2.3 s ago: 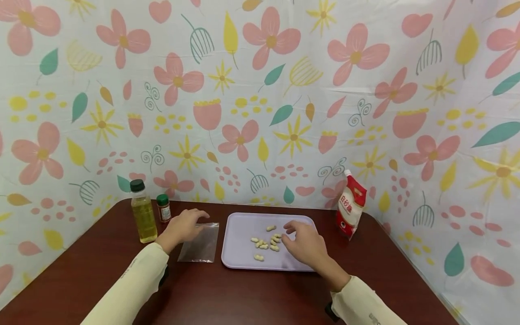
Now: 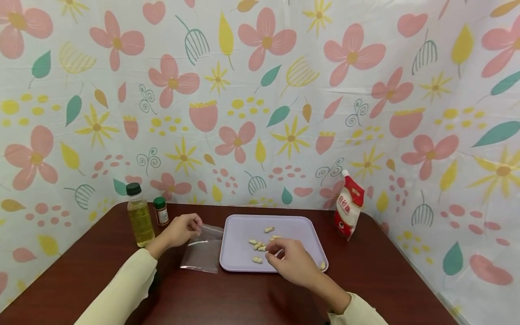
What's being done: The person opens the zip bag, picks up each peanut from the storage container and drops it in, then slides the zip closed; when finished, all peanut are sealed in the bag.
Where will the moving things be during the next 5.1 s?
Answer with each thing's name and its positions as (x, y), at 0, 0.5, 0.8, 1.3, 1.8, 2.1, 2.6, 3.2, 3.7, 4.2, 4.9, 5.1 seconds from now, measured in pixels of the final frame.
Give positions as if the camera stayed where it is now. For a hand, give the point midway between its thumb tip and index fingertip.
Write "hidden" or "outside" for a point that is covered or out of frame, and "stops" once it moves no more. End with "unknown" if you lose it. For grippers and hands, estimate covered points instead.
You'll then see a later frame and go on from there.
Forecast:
clear zip bag: (203, 249) (210, 248) (220, 251) (243, 268) (254, 260) (258, 252) (268, 252) (273, 255) (271, 256) (268, 257) (264, 265) (267, 265)
left hand: (209, 231) (222, 231) (231, 231) (256, 243) (271, 238) (269, 237) (283, 250) (281, 252) (279, 255) (277, 257) (281, 262) (280, 263)
right hand: (274, 253) (273, 257) (273, 253) (270, 253) (277, 254) (282, 251) (280, 254) (277, 258) (277, 257) (277, 256) (278, 265) (279, 265)

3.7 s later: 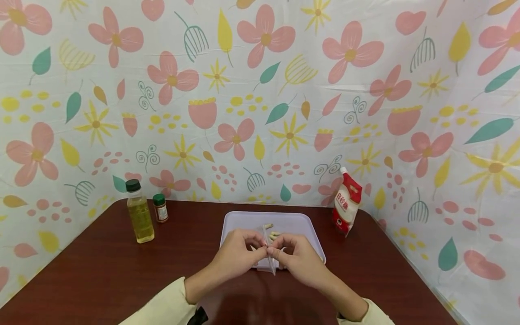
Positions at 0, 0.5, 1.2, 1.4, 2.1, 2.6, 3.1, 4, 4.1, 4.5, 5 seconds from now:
clear zip bag: (269, 251) (267, 252) (263, 259) (266, 260) (262, 262) (261, 264) (262, 256) (258, 261) stops
left hand: (277, 250) (276, 252) (279, 257) (278, 258) (272, 260) (273, 262) (260, 257) (263, 258) (260, 257) (264, 249) (261, 243)
right hand: (276, 252) (275, 251) (276, 261) (277, 260) (275, 262) (275, 262) (291, 252) (277, 255) stops

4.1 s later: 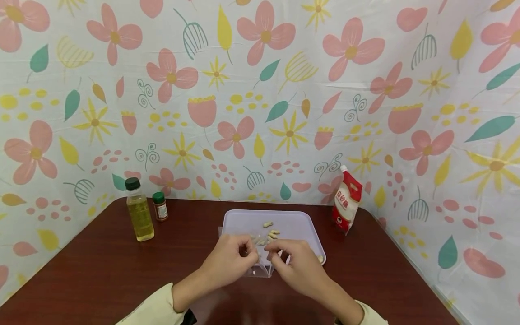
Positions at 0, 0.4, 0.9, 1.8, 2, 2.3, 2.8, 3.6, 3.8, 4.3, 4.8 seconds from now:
clear zip bag: (258, 260) (257, 259) (257, 258) (258, 268) (260, 271) (259, 269) (256, 276) (251, 273) (252, 270) (248, 264) (244, 255)
left hand: (260, 256) (264, 247) (261, 242) (263, 255) (267, 257) (263, 261) (259, 261) (269, 256) (272, 250) (274, 251) (265, 248)

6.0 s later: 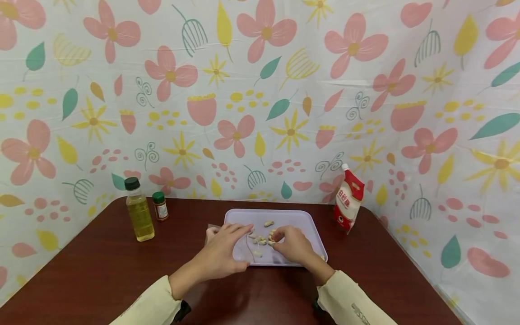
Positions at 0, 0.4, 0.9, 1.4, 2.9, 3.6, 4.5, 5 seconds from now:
peanut in shell: (274, 244) (274, 244) (275, 244) (276, 246) (266, 238) (262, 241) (242, 252) hidden
right hand: (280, 243) (283, 246) (282, 246) (284, 247) (275, 237) (272, 242) (266, 241) (276, 230)

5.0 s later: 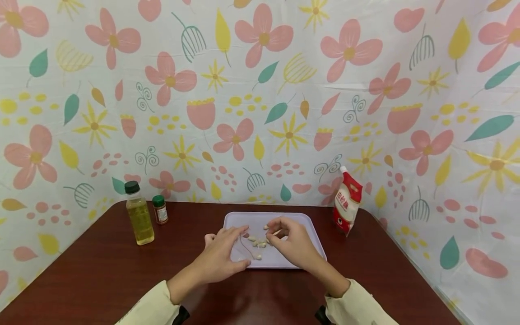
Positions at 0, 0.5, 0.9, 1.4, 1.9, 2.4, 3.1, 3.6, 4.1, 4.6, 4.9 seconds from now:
peanut in shell: (257, 256) (257, 256) (257, 256) (257, 256) (256, 256) (257, 255) (263, 241) (259, 237) (254, 242) (252, 243) (252, 247)
right hand: (275, 232) (275, 242) (271, 247) (268, 254) (267, 257) (268, 255) (274, 241) (271, 238) (264, 243) stops

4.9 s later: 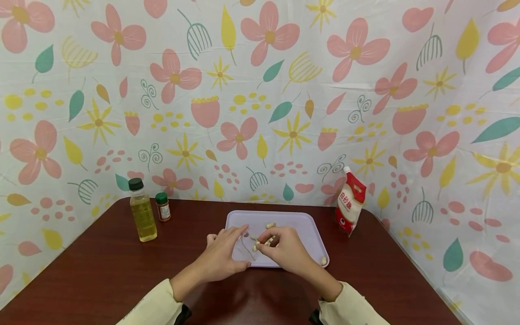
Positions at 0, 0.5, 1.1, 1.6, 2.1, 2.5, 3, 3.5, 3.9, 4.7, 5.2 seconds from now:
right hand: (265, 245) (266, 246) (267, 245) (273, 241) (277, 240) (274, 240) (271, 240) (268, 242) (268, 242) (273, 235) (270, 236)

